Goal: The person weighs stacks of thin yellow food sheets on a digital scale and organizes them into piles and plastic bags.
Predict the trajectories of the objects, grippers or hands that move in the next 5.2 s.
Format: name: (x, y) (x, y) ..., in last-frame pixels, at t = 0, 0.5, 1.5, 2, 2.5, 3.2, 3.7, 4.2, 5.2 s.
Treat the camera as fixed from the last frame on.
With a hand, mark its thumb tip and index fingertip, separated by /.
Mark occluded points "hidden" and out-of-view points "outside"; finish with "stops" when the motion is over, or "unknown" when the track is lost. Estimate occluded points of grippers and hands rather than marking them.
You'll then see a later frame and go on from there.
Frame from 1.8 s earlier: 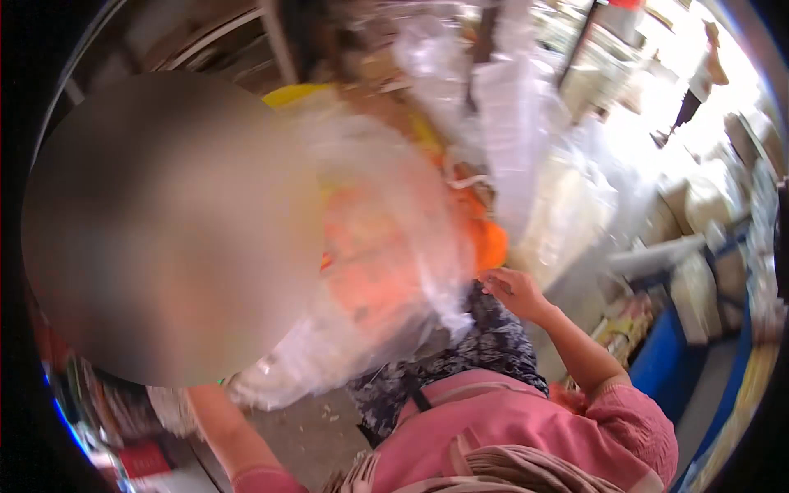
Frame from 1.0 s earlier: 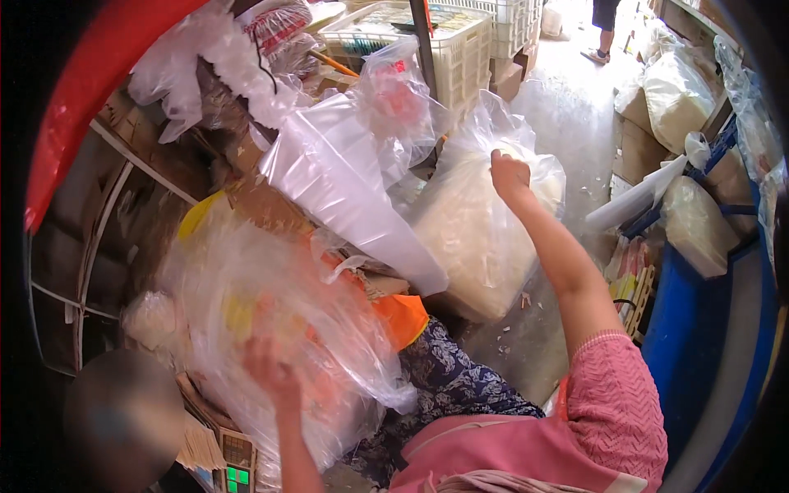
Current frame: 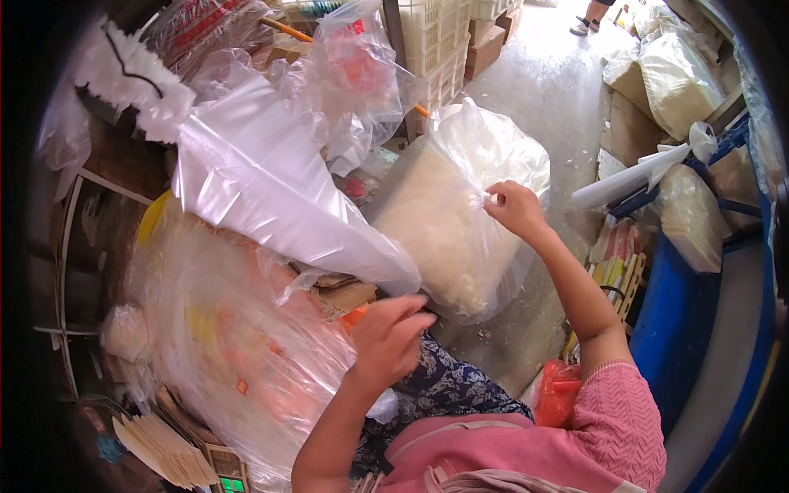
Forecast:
large clear plastic bag of yellow sheets: (459, 210) (463, 182) (448, 171) (461, 178) (462, 175) (461, 177) (464, 169) stops
left hand: (402, 317)/(420, 309) (468, 209)/(474, 200) (466, 211)/(454, 216) (457, 246)/(445, 251) (462, 249)/(454, 252) (461, 264)/(451, 269) (472, 226)/(473, 205) (467, 217)/(463, 214) (466, 221)/(460, 220)
right hand: (489, 206)/(490, 190) (489, 216)/(483, 216) (487, 205)/(484, 207) (460, 242)/(456, 250) (460, 235)/(462, 244) (465, 256)/(468, 264) (484, 224)/(481, 232) (478, 203)/(478, 208) (470, 217)/(471, 204)

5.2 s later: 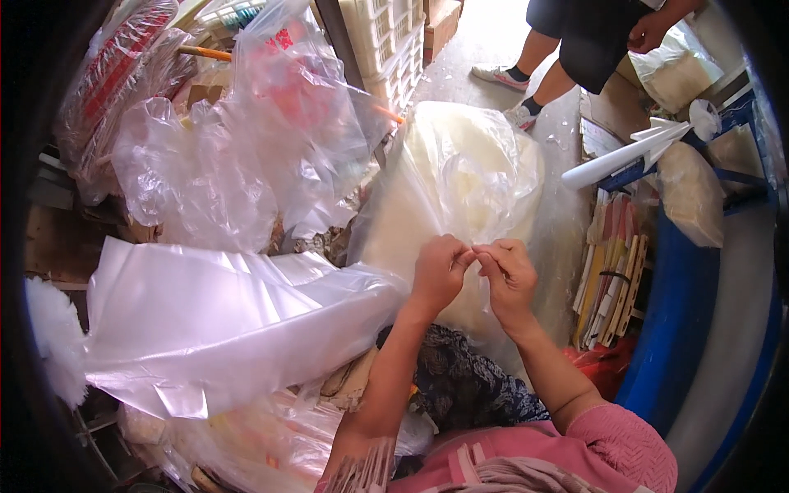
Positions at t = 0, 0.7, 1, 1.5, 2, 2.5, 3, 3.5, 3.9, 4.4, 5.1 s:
large clear plastic bag of yellow sheets: (456, 203) (457, 205) (456, 208) (465, 209) (467, 223) (456, 237) (460, 231) stops
thick stack of large yellow sheets: hidden hidden hidden hidden (466, 227) (466, 227) (457, 225) (458, 227) (460, 239) (519, 297) (579, 362)
left hand: (469, 256)/(463, 256) (475, 260)/(473, 260) (486, 271)/(489, 264) (474, 271)/(468, 269) (451, 289)/(460, 283) (505, 348)/(504, 344) (431, 316)/(426, 314) (434, 308)/(432, 305) (423, 304)/(432, 290) (453, 331)/(453, 308) (453, 368)/(420, 347)
right hand: (477, 259)/(477, 244) (508, 258)/(493, 277) (511, 283)/(503, 304) (502, 275)/(503, 239) (515, 295)/(514, 278) (500, 306)/(497, 306) (492, 283)/(490, 287) (495, 283)/(486, 283) (509, 270)/(497, 264) (592, 297)/(574, 284) (689, 246)/(665, 260)

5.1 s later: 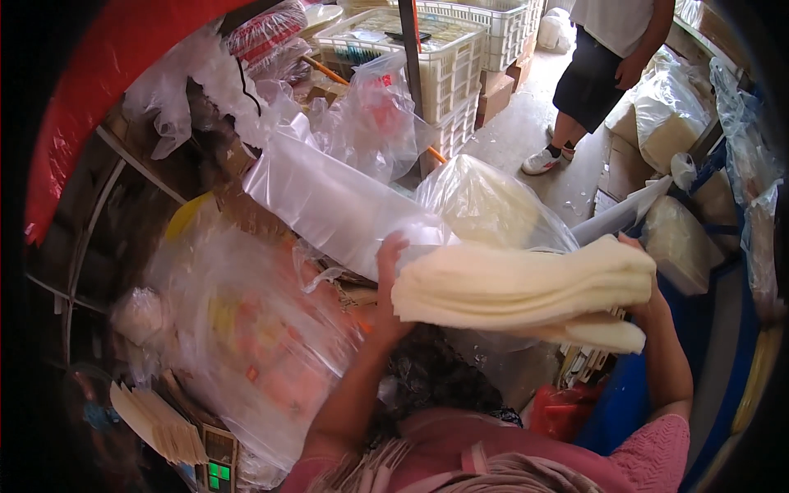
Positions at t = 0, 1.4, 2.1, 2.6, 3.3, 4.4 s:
thick stack of large yellow sheets: (520, 290) (236, 335) (264, 370) (255, 376) (284, 356) (271, 373)
crumpled empty clear plastic bag: (253, 333) (253, 333) (253, 333) (284, 280) (576, 231) (420, 339)
left hand: (431, 274)/(415, 249) (139, 389)/(142, 359) (218, 403)/(223, 390) (223, 428)/(224, 421) (196, 373)/(191, 363) (383, 323)/(396, 308)
right hand: (625, 232)/(603, 242) (346, 195)/(361, 152) (258, 297)/(278, 298) (325, 323)/(321, 310) (755, 153)/(752, 152) (477, 375)/(473, 310)

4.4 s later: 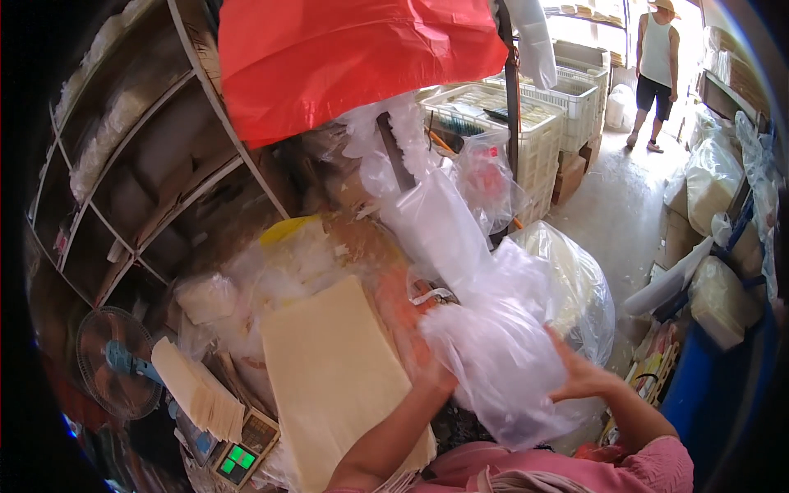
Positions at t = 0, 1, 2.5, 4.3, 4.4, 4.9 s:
thick stack of large yellow sheets: (339, 382) (339, 382) (339, 382) (346, 367) (347, 368) (333, 364)
crumpled empty clear plastic bag: (499, 351) (507, 235) hidden hidden hidden hidden
right hand: (540, 389)/(544, 333) (508, 278)/(509, 276) outside (421, 369)/(421, 365) (424, 369)/(423, 360) (409, 341)/(403, 349)

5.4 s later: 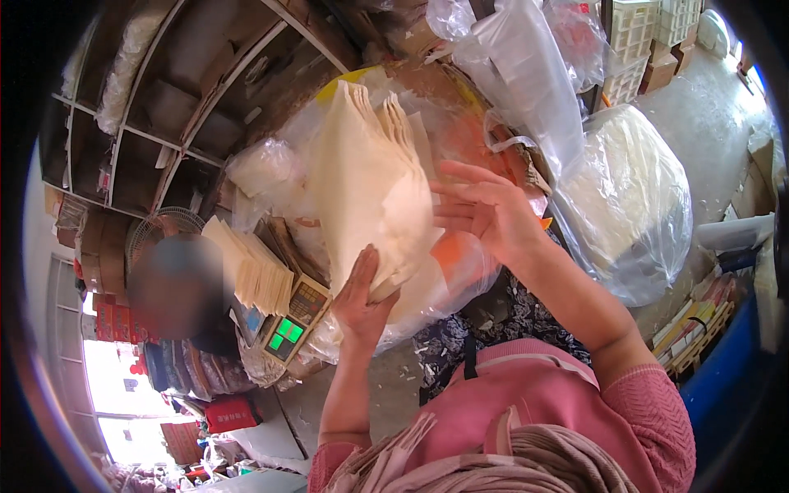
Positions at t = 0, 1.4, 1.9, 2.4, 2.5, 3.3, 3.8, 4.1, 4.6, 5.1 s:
large clear plastic bag of yellow sheets: (620, 203) (620, 203) (620, 197) (635, 187) (633, 185) (620, 183) stops
thick stack of large yellow sheets: (376, 191) (408, 207) stops
single thin yellow sheet: hidden hidden hidden hidden hidden hidden (410, 206) (399, 206) (378, 212) (302, 183)
left hand: (395, 288)/(374, 254) (454, 289)/(454, 268) (432, 308)/(422, 289) (436, 308)/(423, 284) (435, 306)/(424, 284) (392, 328)/(389, 323) (391, 326)/(389, 326) (388, 336)/(380, 328) (418, 306)/(406, 289) (402, 300)/(369, 276)
right hand: (463, 184)/(444, 168) (471, 294)/(472, 294) (639, 235)/(632, 239) (711, 156)/(705, 151) (703, 169)/(697, 163) (490, 234)/(485, 222) (410, 316)/(409, 307) (410, 311)/(418, 304) (410, 281)/(412, 272) (361, 258)/(341, 257)

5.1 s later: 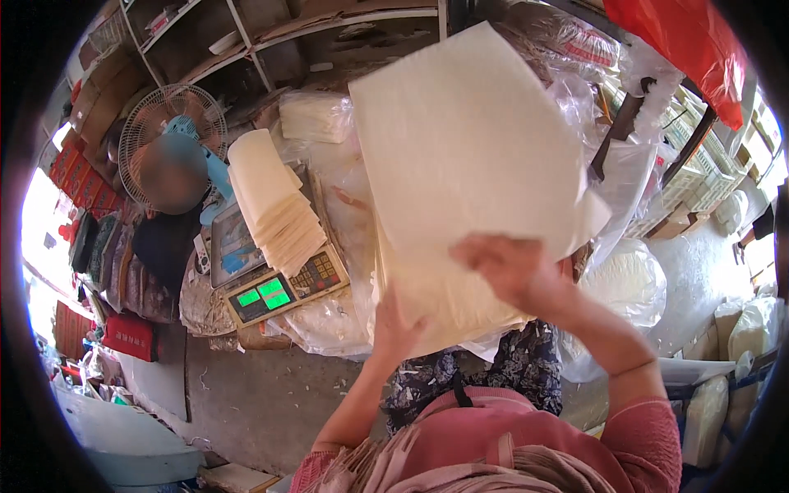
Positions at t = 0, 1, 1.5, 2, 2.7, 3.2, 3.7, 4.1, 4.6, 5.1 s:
single thin yellow sheet: (469, 166) (438, 236) (440, 238) (423, 267) (435, 265) (438, 245) (438, 243) (420, 248) (425, 254) (411, 246)
left hand: (426, 318)/(406, 281) (393, 275)/(371, 248) (409, 300)/(403, 269) (361, 279)/(332, 258) (410, 299)/(405, 264) (397, 246)/(382, 227) (419, 253)/(407, 227) (415, 286)/(403, 269) (406, 297)/(403, 273) (402, 290)/(389, 267)
right hand: (483, 264)/(466, 254) (498, 229)/(500, 222) (467, 258)/(465, 233) (478, 298)/(459, 283) (458, 282)/(463, 231) (483, 246)/(493, 240) (459, 252)/(460, 227) (440, 299)/(447, 279) (709, 302)/(720, 294) (640, 294)/(642, 288)

